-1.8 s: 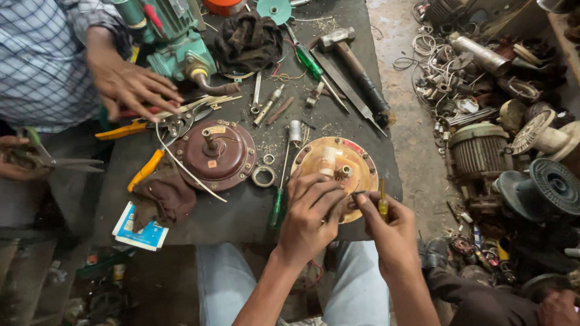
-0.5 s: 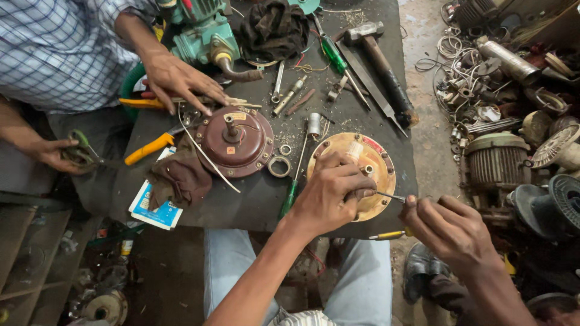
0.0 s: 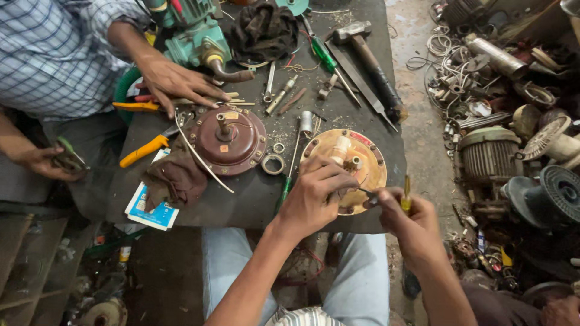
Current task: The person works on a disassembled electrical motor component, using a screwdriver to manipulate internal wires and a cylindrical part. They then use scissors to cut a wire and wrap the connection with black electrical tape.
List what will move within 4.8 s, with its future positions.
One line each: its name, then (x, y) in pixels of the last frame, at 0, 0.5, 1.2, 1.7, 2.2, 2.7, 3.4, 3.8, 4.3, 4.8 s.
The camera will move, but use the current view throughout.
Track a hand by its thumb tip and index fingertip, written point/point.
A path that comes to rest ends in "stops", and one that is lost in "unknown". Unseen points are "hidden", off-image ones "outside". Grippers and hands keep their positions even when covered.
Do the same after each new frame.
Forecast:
small yellow screwdriver: (406, 197) (381, 221) (437, 141) (415, 132) (364, 147) (365, 157) (324, 187) (335, 181) (387, 190) (462, 206)
white cylindrical capacitor with wires: (341, 149) (341, 149) (341, 149) (340, 151) (325, 160) (272, 212) (252, 207) (195, 206) (244, 191) (331, 81)
left hand: (343, 192)/(356, 185) (342, 190)/(358, 182) (339, 181)/(348, 170) (342, 160)/(328, 152) (322, 168)/(312, 156) (290, 214)/(281, 198) (275, 197)/(265, 194) (216, 187)/(208, 185) (259, 192)/(250, 170) (337, 86)/(318, 57)
right hand: (385, 195)/(376, 196) (402, 213)/(393, 188) (439, 146)/(438, 133) (408, 132)/(411, 126) (348, 163)/(353, 148) (352, 168)/(350, 151) (348, 193)/(328, 177) (343, 195)/(333, 169) (378, 181)/(372, 161) (445, 191)/(451, 199)

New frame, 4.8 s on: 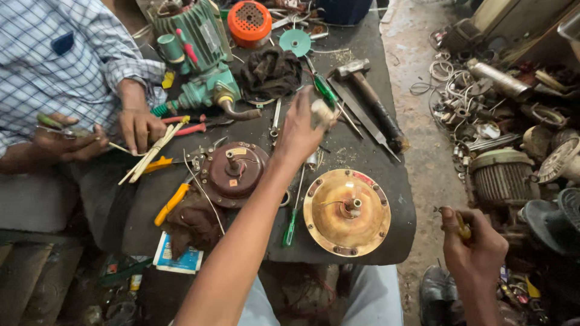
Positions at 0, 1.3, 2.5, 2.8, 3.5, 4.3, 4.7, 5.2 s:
small yellow screwdriver: (462, 226) (376, 188) (379, 183) (375, 182) (372, 205) (345, 248) (346, 248) (379, 234)
white cylindrical capacitor with wires: (324, 112) (316, 123) stops
silver cylindrical capacitor with wires: (312, 158) (341, 178) (355, 183) (352, 186) (343, 195) (337, 207) (341, 219) (353, 236)
left hand: (330, 116)/(311, 90) (307, 156)/(310, 163) (343, 181)/(350, 158) (338, 184)/(343, 161) (326, 204)/(330, 190) (320, 225)/(316, 221) (315, 248)/(325, 233) (348, 221)/(353, 209)
right hand: (444, 212)/(452, 219) (360, 188)/(358, 170) (359, 190)/(359, 176) (358, 189)/(356, 173) (354, 199)/(358, 185) (339, 248)/(342, 229) (340, 244)/(346, 228) (359, 229)/(359, 219)

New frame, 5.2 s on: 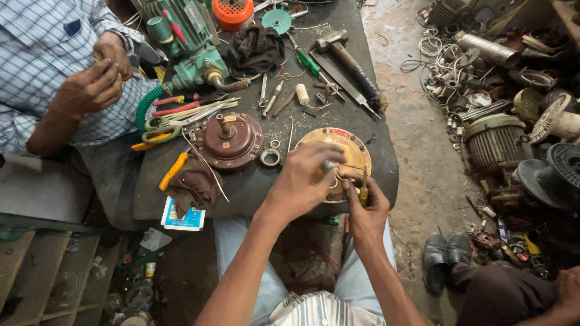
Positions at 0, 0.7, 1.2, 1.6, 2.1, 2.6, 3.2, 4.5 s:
small yellow screwdriver: (364, 187) (367, 196) (380, 175) (374, 175) (371, 160) (367, 196) (380, 193) (376, 173)
silver cylindrical capacitor with wires: (328, 166) (317, 159) (320, 155) hidden hidden hidden (321, 157) (329, 160)
left hand: (332, 169)/(336, 158) (356, 179)/(352, 173) (352, 172)/(352, 166) (351, 173)/(351, 165) (347, 178)/(355, 171) (345, 180)/(352, 173) (337, 187)/(348, 178) (333, 188)/(344, 181)
right hand: (346, 184)/(347, 176) (357, 188)/(354, 182) (365, 171)/(368, 160) (365, 174)/(365, 159) (363, 172)/(361, 175) (363, 191)/(362, 171) (360, 192)/(363, 181) (356, 190)/(355, 193)

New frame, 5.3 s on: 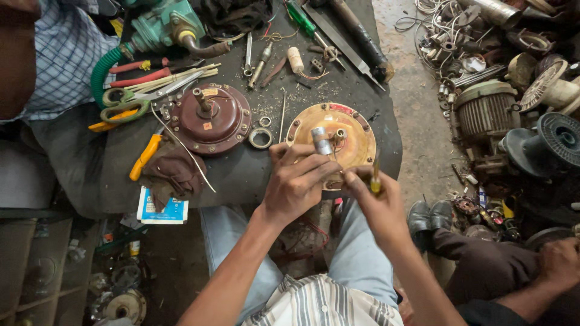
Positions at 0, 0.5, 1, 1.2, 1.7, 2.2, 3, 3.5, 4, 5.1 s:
small yellow screwdriver: (375, 177) (376, 160) (345, 195) (373, 158) (348, 195) (370, 198) (371, 183) (376, 167) (372, 183) (240, 154)
left hand: (328, 171)/(338, 166) (326, 173)/(338, 166) (326, 172)/(339, 166) (327, 173)/(338, 167) (328, 173)/(338, 164) (291, 178)/(288, 154) (336, 180)/(342, 162) (338, 175)/(348, 162) (336, 177)/(342, 164) (140, 133)/(135, 90)
right hand: (350, 178)/(350, 171) (346, 177)/(345, 172) (350, 175)/(355, 170) (350, 172)/(350, 178) (346, 175)/(351, 166) (353, 178)/(363, 159) (351, 175)/(356, 169) (357, 172)/(356, 170) (356, 177)/(361, 166) (250, 181)/(247, 154)

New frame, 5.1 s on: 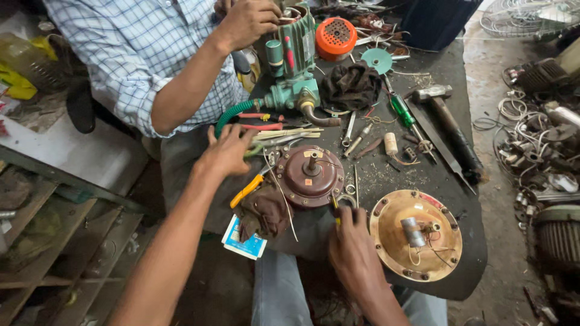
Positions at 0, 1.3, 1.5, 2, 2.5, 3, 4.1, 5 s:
small yellow screwdriver: (336, 211) (376, 184) stops
green-handled scissors: (263, 144) outside (485, 324) (472, 278) (480, 274) (481, 272) (512, 277) (489, 204)
left hand: (245, 165)/(254, 129) outside/(464, 307) (467, 280)/(484, 266) (465, 249)/(475, 244) (469, 251)/(471, 244) (470, 249)/(474, 242) (474, 256)/(480, 243) (429, 267)/(421, 242)
right hand: (338, 238)/(342, 212) outside/(439, 325) outside/(459, 317) (435, 303)/(461, 286) (442, 298)/(467, 282) (447, 294)/(477, 279) (458, 278)/(494, 277) (485, 224)/(487, 212)

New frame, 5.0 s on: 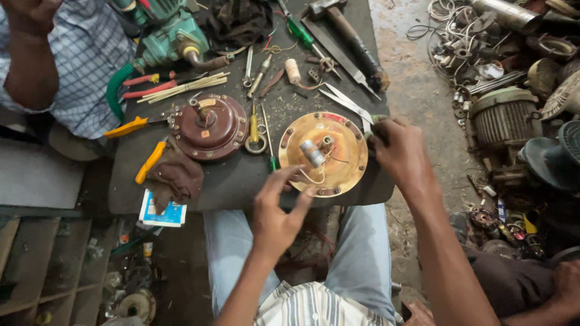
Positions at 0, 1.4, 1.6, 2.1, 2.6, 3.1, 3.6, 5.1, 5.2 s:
left hand: (309, 187)/(301, 167) (331, 185)/(339, 167) (331, 183)/(342, 168) (329, 183)/(341, 172) (331, 184)/(341, 172) (331, 182)/(340, 174) (322, 185)/(336, 177) stops
right hand: (373, 136)/(373, 124) (353, 172)/(357, 162) (354, 173)/(356, 163) (349, 178)/(351, 173) (348, 175)/(349, 172) (347, 182)/(348, 168) (349, 179)/(343, 187) (347, 183)/(342, 186) (348, 189)/(345, 188)

